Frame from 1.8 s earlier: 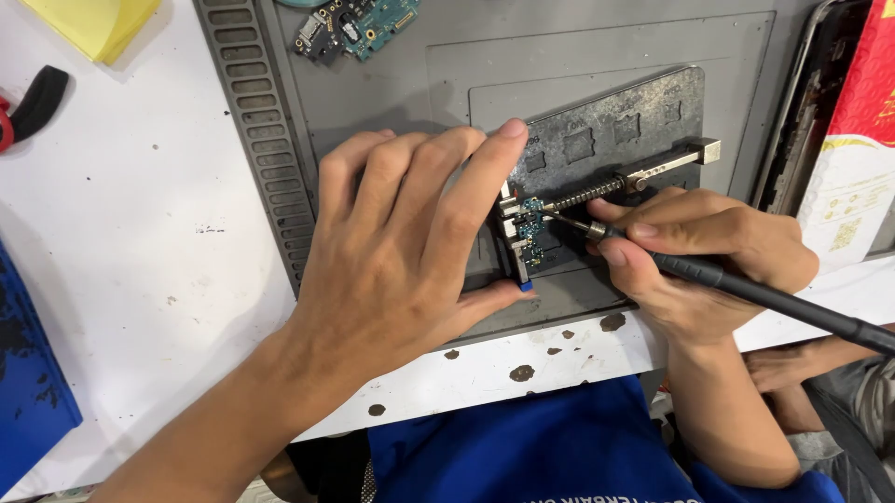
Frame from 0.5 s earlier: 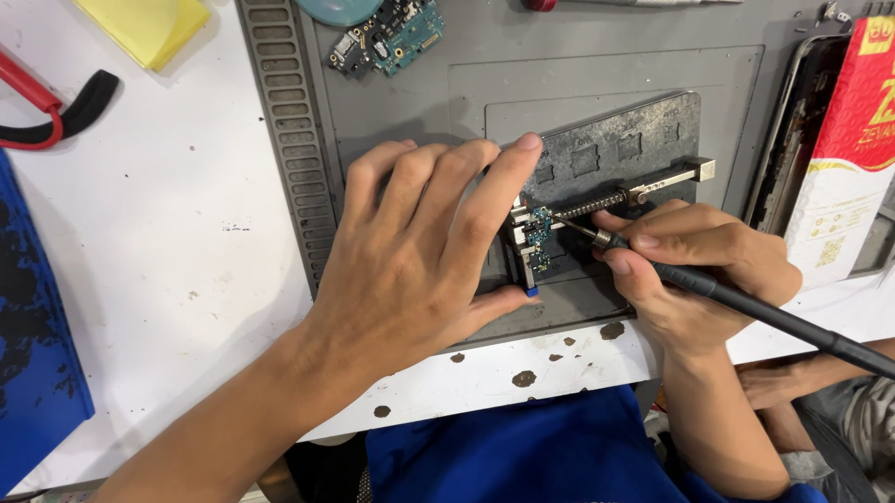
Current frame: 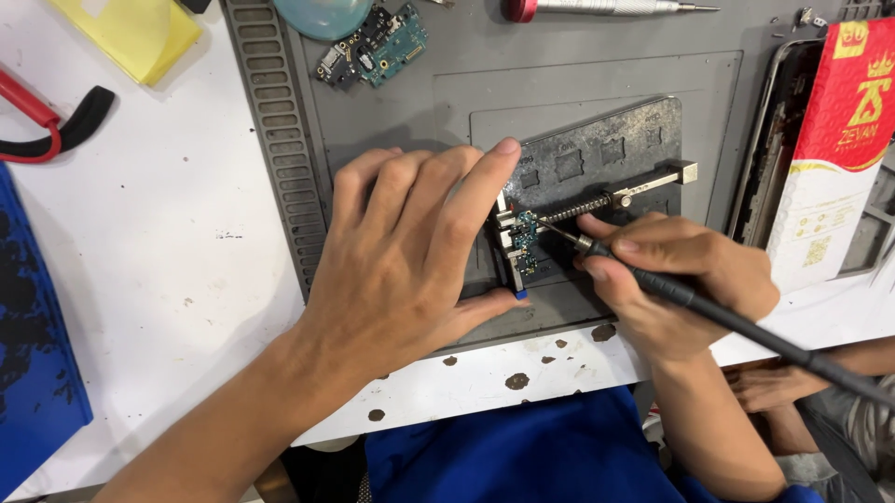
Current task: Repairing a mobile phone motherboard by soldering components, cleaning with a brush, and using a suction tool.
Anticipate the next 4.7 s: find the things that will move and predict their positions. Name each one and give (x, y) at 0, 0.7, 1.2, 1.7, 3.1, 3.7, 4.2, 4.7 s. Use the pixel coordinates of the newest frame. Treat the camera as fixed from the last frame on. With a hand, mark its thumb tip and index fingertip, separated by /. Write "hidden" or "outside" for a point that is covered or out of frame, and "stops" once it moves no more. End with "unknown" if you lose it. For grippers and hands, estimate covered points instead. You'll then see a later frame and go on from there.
black soldering iron: (710, 310) (646, 363) (615, 385) (619, 376) (721, 259) (720, 258) (719, 254) (718, 274)
left hand: (534, 304)/(499, 154) (536, 300)/(496, 155) (559, 289)/(492, 155) (535, 300)/(495, 154) (522, 312)/(493, 148) (528, 313)/(495, 147) stops
right hand: (591, 258)/(628, 255) (570, 282)/(594, 288) (554, 288)/(582, 290) (562, 290)/(583, 288) (624, 224)/(635, 230) (612, 223)/(631, 228) (609, 227)/(630, 230) (599, 242)/(629, 238)

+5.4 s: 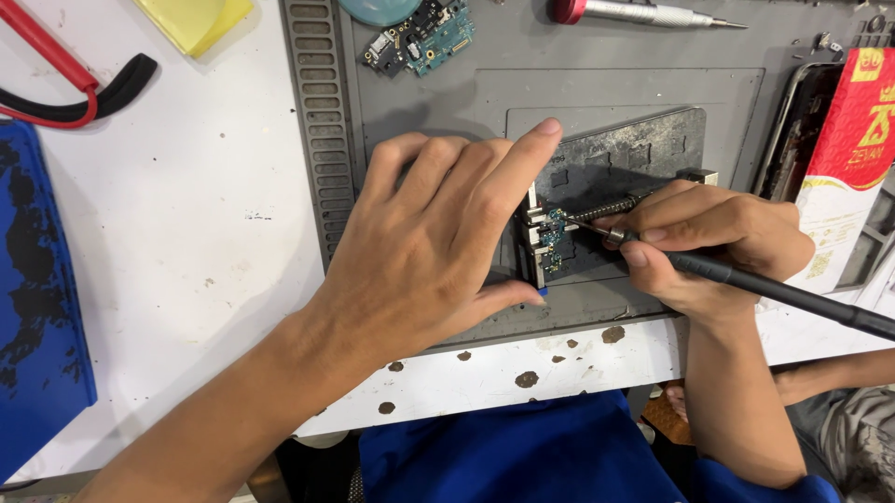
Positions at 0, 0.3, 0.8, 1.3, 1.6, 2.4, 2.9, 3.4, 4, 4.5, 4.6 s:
black soldering iron: (741, 278) (746, 277) (744, 276) (748, 260) (748, 249) (747, 275) (772, 299) (805, 305) (782, 299) stops
left hand: (548, 308)/(542, 137) (551, 307)/(540, 136) (548, 305)/(542, 137) (550, 306)/(542, 137) (550, 310)/(539, 135) (550, 309)/(535, 131) (558, 309)/(536, 151) (636, 408)/(627, 395) (675, 384)/(664, 369) (642, 366)/(637, 313) (626, 354)/(632, 314)
right hand: (625, 233)/(671, 265) (630, 236)/(669, 242) (626, 236)/(668, 240) (625, 236)/(658, 235) (625, 234)/(651, 226) (621, 233)/(650, 238) (615, 247)/(654, 253) (634, 253)/(659, 258) (630, 250)/(662, 252) (631, 253)/(656, 255) (632, 255)/(651, 252)

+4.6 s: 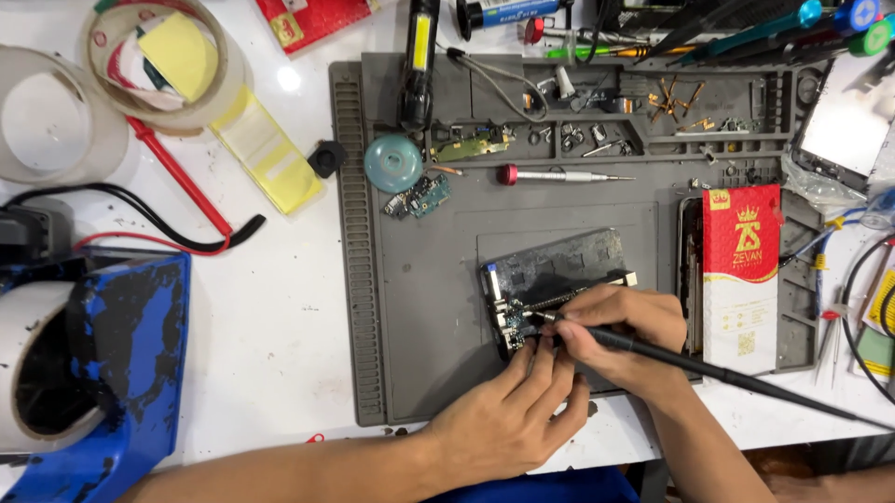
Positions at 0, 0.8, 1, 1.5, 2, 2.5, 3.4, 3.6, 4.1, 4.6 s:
black soldering iron: (666, 356) (649, 256) (640, 243) (620, 232) (617, 234) (610, 228) stops
right hand: (559, 329)/(575, 327) (585, 276)/(594, 270) (567, 270)/(580, 267) (557, 259)/(571, 262) (569, 263)/(569, 260) (555, 265)/(564, 261) (548, 269)/(557, 259) (552, 266)/(566, 261) (551, 268)/(565, 263) (543, 272)/(553, 265)

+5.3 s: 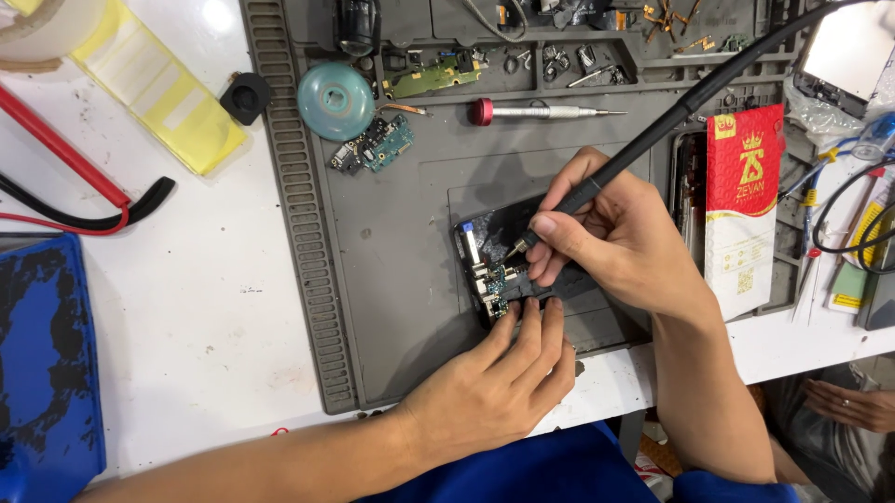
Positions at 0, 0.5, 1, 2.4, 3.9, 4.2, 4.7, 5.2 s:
black soldering iron: (615, 163) (615, 169) (623, 177) (614, 164) (650, 194) (638, 187) (641, 190) (646, 195)
right hand: (533, 222)/(547, 214) (532, 220)/(549, 213) (537, 219)/(557, 216) (532, 210)/(548, 209) (549, 227)/(562, 218) (544, 221)/(559, 220) (545, 224)/(561, 220) (552, 225)/(569, 218)

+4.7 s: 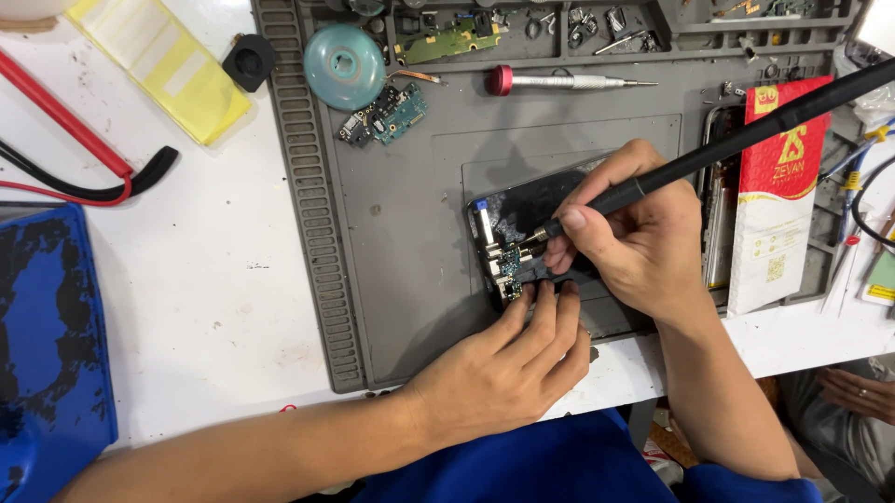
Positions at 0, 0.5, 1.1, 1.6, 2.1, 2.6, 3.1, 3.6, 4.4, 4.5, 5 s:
black soldering iron: (671, 170) (677, 177) (673, 177) (677, 179) (681, 177) (688, 185) (720, 265) (695, 260) (690, 273) (690, 275) (691, 280)
right hand: (565, 207)/(582, 202) (573, 207)/(591, 200) (569, 207)/(588, 201) (574, 206)/(589, 201) (573, 207)/(588, 202) (568, 215)/(581, 212) (633, 234)/(663, 235) (594, 251)/(606, 235) (585, 254)/(601, 250) (585, 256)/(601, 251) (590, 260)/(606, 255)

